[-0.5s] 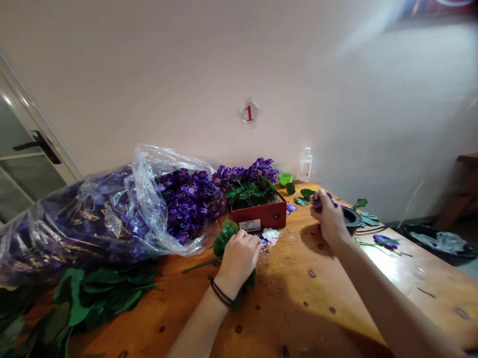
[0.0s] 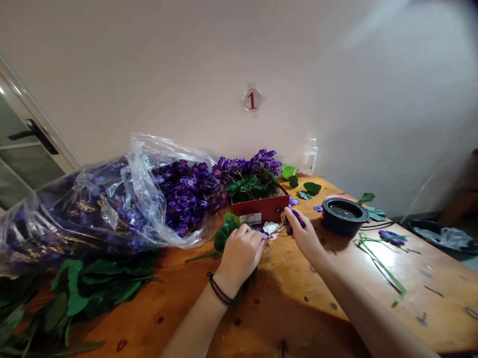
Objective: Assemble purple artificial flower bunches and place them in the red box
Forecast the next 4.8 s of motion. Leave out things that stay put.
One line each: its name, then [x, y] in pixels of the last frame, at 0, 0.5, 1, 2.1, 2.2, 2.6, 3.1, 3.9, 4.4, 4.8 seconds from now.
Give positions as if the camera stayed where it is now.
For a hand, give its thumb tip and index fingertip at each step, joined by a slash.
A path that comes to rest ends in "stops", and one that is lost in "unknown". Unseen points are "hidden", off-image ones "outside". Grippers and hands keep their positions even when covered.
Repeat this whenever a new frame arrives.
green leafy artificial flower stem: [227, 237] [228, 236] [228, 235] [236, 233] [237, 233] [244, 241] [250, 261] stops
purple flower sprig: [293, 221] [293, 222] [292, 222] [293, 226] [293, 226] [297, 222] [294, 232] [298, 233] stops
purple flower sprig: hidden hidden hidden hidden hidden hidden hidden [198, 207] [259, 230] [262, 224]
left hand: [263, 241]/[261, 243] [263, 239]/[261, 242] [262, 240]/[260, 241] [260, 237]/[259, 245] [261, 237]/[259, 245] [260, 238]/[259, 240] [246, 226]/[243, 225] [203, 208]/[197, 197] [246, 220]/[252, 207] [255, 230]/[258, 217]
right hand: [285, 209]/[287, 221] [287, 209]/[288, 223] [285, 211]/[286, 224] [270, 232]/[280, 228] [270, 232]/[280, 227] [273, 229]/[283, 224] [283, 218]/[284, 215] [291, 212]/[289, 212] [263, 255]/[259, 217] [267, 232]/[266, 231]

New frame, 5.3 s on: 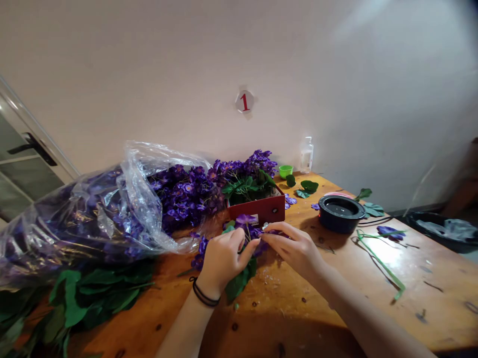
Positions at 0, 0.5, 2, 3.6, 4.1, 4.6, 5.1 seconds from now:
green leafy artificial flower stem: [238, 271] [238, 271] [234, 243] hidden [238, 255] [240, 256] [240, 258]
purple flower sprig: [282, 236] [282, 236] [282, 240] hidden [286, 247] [288, 239] [288, 247]
purple flower sprig: [248, 228] [249, 215] [289, 223] [339, 191] [347, 183] [354, 183] [283, 213]
left hand: [257, 241]/[242, 248] [238, 222]/[241, 240] [252, 243]/[250, 247] unknown
right hand: [270, 239]/[258, 238] [275, 224]/[267, 215] [279, 217]/[277, 216] [333, 189]/[338, 191] [340, 183]/[343, 186] [351, 175]/[355, 179] [280, 202]/[282, 210]

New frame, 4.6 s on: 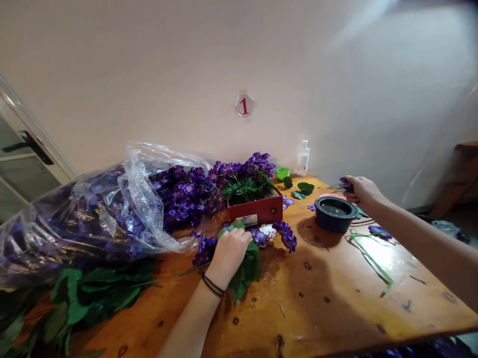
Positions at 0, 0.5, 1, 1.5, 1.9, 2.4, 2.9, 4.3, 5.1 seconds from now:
green leafy artificial flower stem: [240, 253] [241, 254] [246, 254] [246, 254] [246, 254] [246, 254] [245, 253] [248, 261] [248, 261]
purple flower sprig: [286, 236] [287, 244] [291, 254] [291, 255] [291, 253] [291, 253] [291, 255] hidden hidden
purple flower sprig: [347, 185] [282, 212] [280, 220] [280, 221] [281, 222] [281, 222] [280, 222] [273, 223] hidden
purple flower sprig: [205, 251] [205, 251] [205, 251] [205, 251] [205, 251] [205, 251] [205, 251] [205, 251] [239, 218]
left hand: [253, 242]/[250, 236] [249, 240]/[248, 243] [252, 241]/[252, 242] [253, 240]/[253, 241] [253, 239]/[253, 241] [253, 240]/[254, 241] [252, 239]/[252, 242] [245, 227]/[243, 216] [241, 222]/[239, 212]
right hand: [343, 178]/[347, 182] [279, 202]/[281, 209] [273, 212]/[274, 220] [274, 213]/[275, 220] [275, 212]/[276, 219] [274, 213]/[275, 220] [270, 215]/[273, 220] [263, 231]/[266, 214] [258, 243]/[258, 214]

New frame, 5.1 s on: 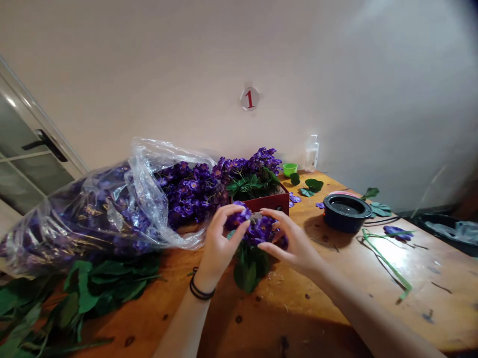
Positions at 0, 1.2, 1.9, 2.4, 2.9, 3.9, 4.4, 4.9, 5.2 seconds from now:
purple flower sprig: [240, 217] [272, 227] [277, 232] [285, 239] [320, 210] [293, 240] [285, 232] [311, 251] [297, 238]
left hand: [244, 221]/[242, 209] [258, 234]/[261, 236] [281, 262]/[271, 272] [283, 268]/[276, 275] [225, 225]/[224, 235] [284, 255]/[284, 276] [276, 246]/[271, 271] [300, 272]/[282, 298] [285, 259]/[272, 281]

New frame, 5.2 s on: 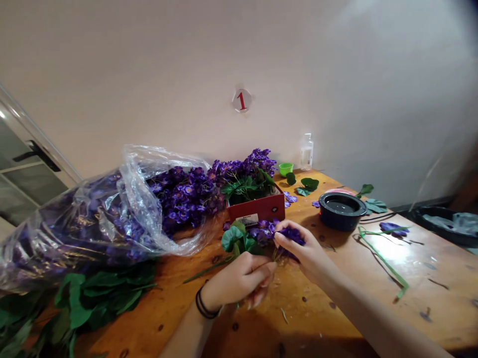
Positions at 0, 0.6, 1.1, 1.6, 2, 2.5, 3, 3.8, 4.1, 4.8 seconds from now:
green leafy artificial flower stem: [240, 245] [241, 251] [242, 247] [255, 226] [260, 226] [257, 255] [258, 268] stops
purple flower sprig: [290, 242] [289, 278] [266, 263] [263, 255] [266, 258] [285, 316] [344, 181] [332, 193] [336, 186] [341, 185]
left hand: [278, 264]/[266, 287] [242, 243]/[244, 244] [237, 218]/[235, 221] [223, 213]/[225, 202] [258, 225]/[261, 221] [252, 242]/[253, 242] [263, 257]/[262, 259] stops
right hand: [274, 233]/[277, 235] [272, 277]/[270, 290] [253, 275]/[248, 258] [250, 253]/[250, 261] [251, 260]/[251, 268] [272, 355]/[277, 344] [330, 181]/[338, 189] [326, 190]/[331, 197] [329, 186]/[335, 193] [332, 184]/[337, 191]

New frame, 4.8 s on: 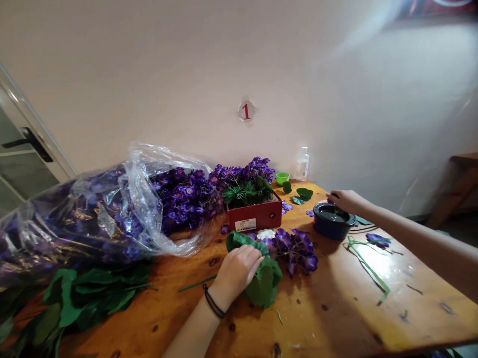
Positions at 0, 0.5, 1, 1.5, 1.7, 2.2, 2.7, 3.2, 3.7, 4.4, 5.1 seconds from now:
green leafy artificial flower stem: [258, 267] [256, 267] [253, 263] [254, 264] [255, 265] [254, 264] [253, 262] [252, 266] [251, 265] [249, 265] [240, 264]
purple flower sprig: [333, 197] [327, 186] [287, 221] [290, 225] [290, 225] [290, 226] [284, 231] [284, 235] [283, 236] [277, 229] [271, 238]
left hand: [262, 259]/[259, 264] [258, 256]/[256, 259] [256, 253]/[254, 256] [257, 253]/[256, 256] [257, 254]/[256, 256] [256, 253]/[256, 256] [254, 251]/[254, 255] [255, 254]/[254, 259] [255, 255]/[252, 262] [250, 252]/[247, 257] [214, 211]/[214, 206]
right hand: [325, 195]/[329, 202] [320, 178]/[315, 188] [278, 216]/[279, 225] [281, 218]/[281, 227] [281, 219]/[281, 228] [281, 219]/[282, 229] [274, 237]/[274, 225] [272, 242]/[276, 230] [270, 244]/[274, 231] [276, 237]/[274, 215] [291, 213]/[284, 216]

